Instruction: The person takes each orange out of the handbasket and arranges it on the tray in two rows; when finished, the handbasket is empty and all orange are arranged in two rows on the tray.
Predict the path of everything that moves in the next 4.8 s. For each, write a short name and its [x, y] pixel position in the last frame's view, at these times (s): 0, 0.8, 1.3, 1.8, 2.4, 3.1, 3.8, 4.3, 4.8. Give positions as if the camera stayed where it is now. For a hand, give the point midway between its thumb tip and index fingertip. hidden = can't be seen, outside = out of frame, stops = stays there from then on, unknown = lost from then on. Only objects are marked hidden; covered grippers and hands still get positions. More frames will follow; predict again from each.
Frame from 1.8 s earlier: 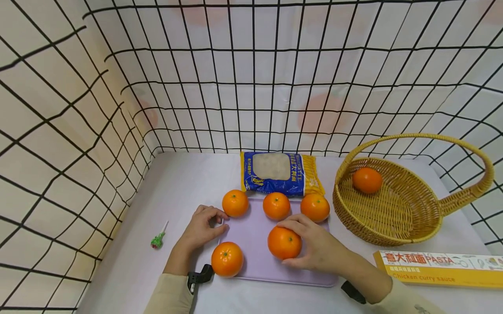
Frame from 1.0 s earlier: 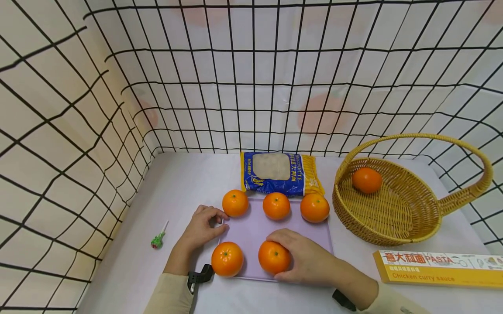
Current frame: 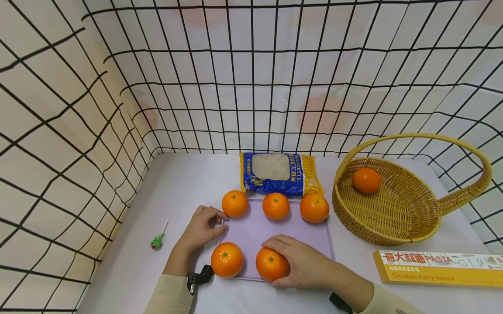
right hand: [270, 263] [271, 262] [278, 256] [297, 243] [333, 211] [361, 186] [373, 182] [374, 181] [369, 179]

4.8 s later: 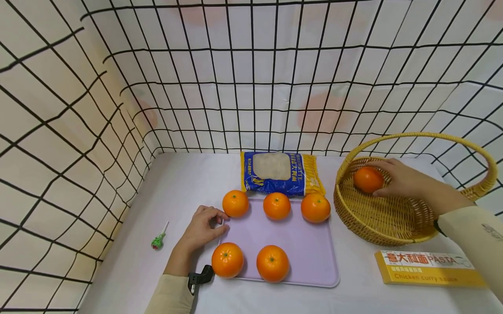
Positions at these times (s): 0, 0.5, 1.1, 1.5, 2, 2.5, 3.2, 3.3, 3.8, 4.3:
orange: [368, 180] [368, 180] [368, 180] [367, 180] [367, 180] [369, 178] [373, 179] [373, 179] [372, 187] [367, 199]
right hand: [371, 179] [367, 179] [364, 180] [364, 180] [365, 179] [365, 178] [369, 178] [369, 179] [370, 185] [363, 197]

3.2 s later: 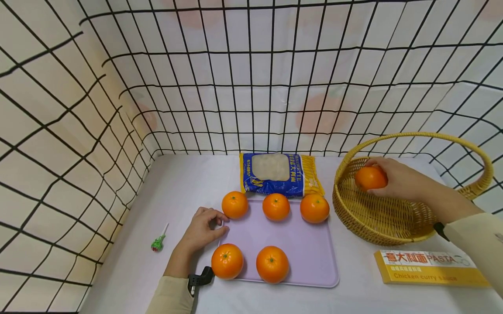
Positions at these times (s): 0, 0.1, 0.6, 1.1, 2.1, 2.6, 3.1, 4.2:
orange: [371, 179] [370, 179] [370, 186] [364, 198] [331, 237] [324, 254] [323, 264] [327, 267]
right hand: [367, 178] [367, 179] [368, 185] [361, 197] [333, 236] [326, 250] [326, 260] [329, 262]

